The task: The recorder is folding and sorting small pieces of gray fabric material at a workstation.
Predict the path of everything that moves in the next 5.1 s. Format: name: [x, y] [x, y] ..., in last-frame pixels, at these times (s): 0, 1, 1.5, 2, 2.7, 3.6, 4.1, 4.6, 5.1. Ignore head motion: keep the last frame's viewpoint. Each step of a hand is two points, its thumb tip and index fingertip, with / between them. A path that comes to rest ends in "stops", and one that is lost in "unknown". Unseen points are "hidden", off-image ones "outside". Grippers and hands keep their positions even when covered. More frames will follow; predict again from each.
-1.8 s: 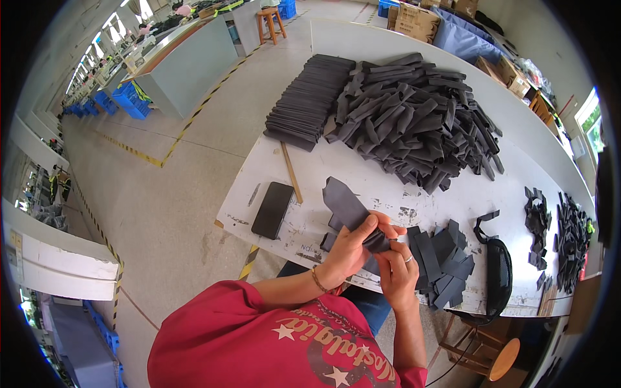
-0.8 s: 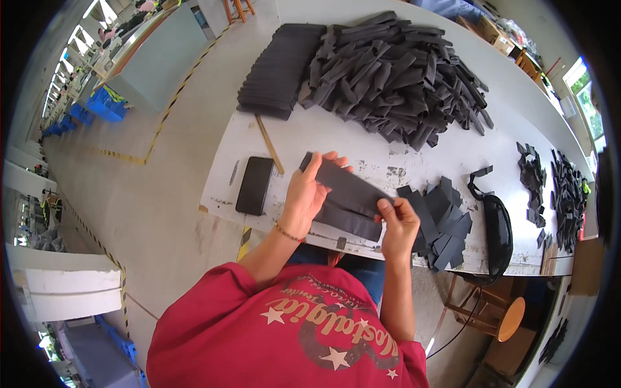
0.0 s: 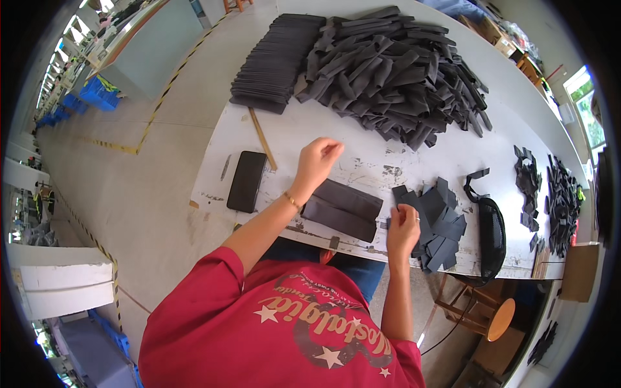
gray fabric sleeve: hidden [407, 130] [357, 149] [360, 154] [362, 157] [360, 152] [360, 166] [349, 161] [348, 167]
flat dark insert strip: hidden [441, 197] [384, 208] [397, 197] [394, 195] [389, 209] [381, 216] [376, 207] hidden
left hand: [344, 147]/[341, 148] [402, 143]/[402, 131] [363, 153]/[367, 151] [367, 161]/[371, 156] [374, 169]/[376, 154] [389, 177]/[394, 168] [384, 181]/[401, 192] [377, 178]/[387, 184] [362, 159]/[376, 158]
right hand: [395, 211]/[401, 209] [440, 207]/[448, 197] [384, 220]/[398, 202] [402, 213]/[405, 196] [406, 211]/[406, 195] [386, 212]/[403, 197] [373, 213]/[381, 204] [376, 217]/[381, 212] [374, 221]/[381, 221]

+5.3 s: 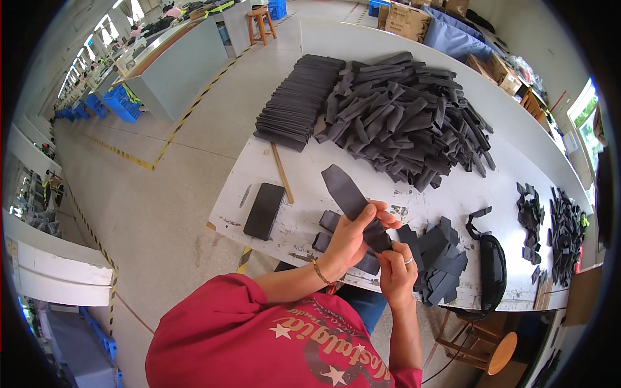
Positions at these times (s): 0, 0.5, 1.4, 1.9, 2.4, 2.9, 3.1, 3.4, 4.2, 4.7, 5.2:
gray fabric sleeve: [356, 206] [352, 205] [363, 218] [346, 252] [349, 256] stops
gray fabric sleeve: hidden hidden hidden hidden hidden hidden [350, 151] [352, 183] [365, 180] [364, 198] [365, 202]
flat dark insert strip: hidden hidden hidden hidden hidden hidden hidden [424, 247] [398, 248] [373, 234] [391, 235]
left hand: [370, 205]/[383, 205] [368, 209]/[383, 208] [346, 191]/[358, 189] [330, 236]/[329, 231] [347, 133]/[344, 135] [354, 137]/[352, 135] [343, 162]/[346, 159] [347, 182]/[340, 167] [367, 185]/[368, 190] [366, 203]/[372, 204] [368, 199]/[376, 203]
right hand: [380, 255]/[386, 254] [377, 252]/[383, 251] [395, 240]/[397, 243] [373, 258]/[378, 257] [407, 252]/[415, 248] [407, 254]/[410, 253] [417, 253]/[418, 244] [414, 247]/[423, 242] [394, 258]/[408, 242] [371, 249]/[385, 229] [394, 248]/[399, 235]

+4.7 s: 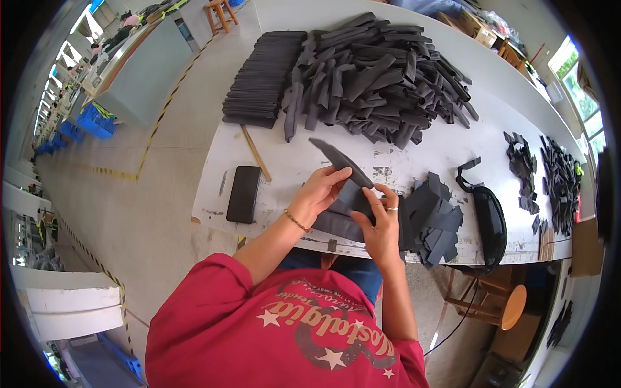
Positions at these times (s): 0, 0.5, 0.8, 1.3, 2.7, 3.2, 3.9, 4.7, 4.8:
gray fabric sleeve: [343, 163] [344, 167] [343, 167] [328, 151] [330, 172] [329, 173] [324, 170] [336, 222] [337, 223]
flat dark insert strip: [356, 199] [375, 197] [379, 195] [364, 210] hidden hidden hidden hidden hidden
left hand: [345, 167]/[352, 168] [346, 163]/[355, 167] [350, 169]/[359, 168] [357, 169]/[367, 174] [344, 169]/[363, 170] [348, 176]/[366, 178] [329, 159]/[352, 156] [312, 203]/[309, 198] [312, 208]/[308, 203]
right hand: [357, 215]/[368, 191] [381, 210]/[384, 196] [385, 206]/[387, 192] [358, 214]/[372, 199] [367, 213]/[372, 213] [362, 212]/[367, 212] [370, 204]/[374, 199] [367, 225]/[373, 223] [363, 227]/[370, 227]

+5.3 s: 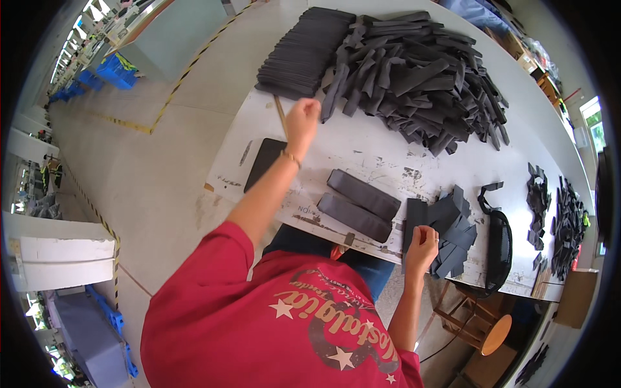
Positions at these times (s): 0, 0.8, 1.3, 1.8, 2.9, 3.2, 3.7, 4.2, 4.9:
gray fabric sleeve: [334, 92] [353, 126] [358, 135] [381, 155] [381, 163] [384, 165] [385, 157] [392, 168] [380, 154]
flat dark insert strip: hidden [412, 212] [421, 213] [436, 223] [409, 213] [411, 208] [418, 204] [417, 209] [391, 210]
left hand: [321, 105]/[318, 107] [351, 136]/[338, 128] [349, 136]/[362, 141] [385, 159]/[388, 153] [384, 160]/[387, 162] [389, 165]/[391, 164] [397, 172]/[397, 160] [396, 171]/[400, 167] [401, 173]/[407, 178]
right hand: [418, 230]/[419, 230] [400, 226]/[415, 219] [432, 221]/[433, 218] [404, 217]/[421, 209] [400, 223]/[419, 202] [407, 218]/[419, 203] [412, 212]/[428, 197] [416, 218]/[426, 203] [385, 214]/[405, 204]

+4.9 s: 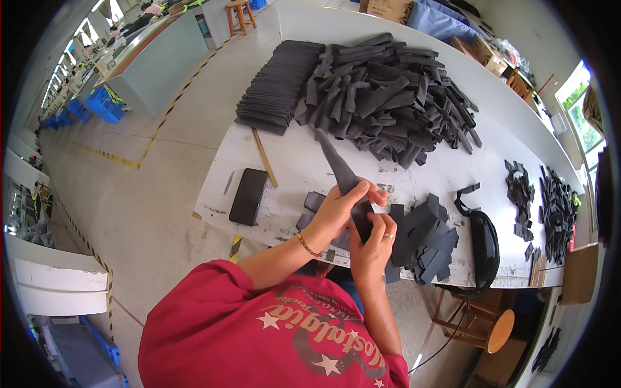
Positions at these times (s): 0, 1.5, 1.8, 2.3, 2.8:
gray fabric sleeve: [342, 170] [335, 188] [334, 188] [339, 191] [339, 193]
left hand: [366, 185]/[373, 189] [355, 190]/[371, 192] [356, 193]/[371, 197] [336, 162]/[345, 164] [342, 169]/[353, 172]
right hand: [358, 225]/[374, 213] [369, 231]/[372, 230] [365, 231]/[369, 229] [362, 232]/[367, 233] unknown

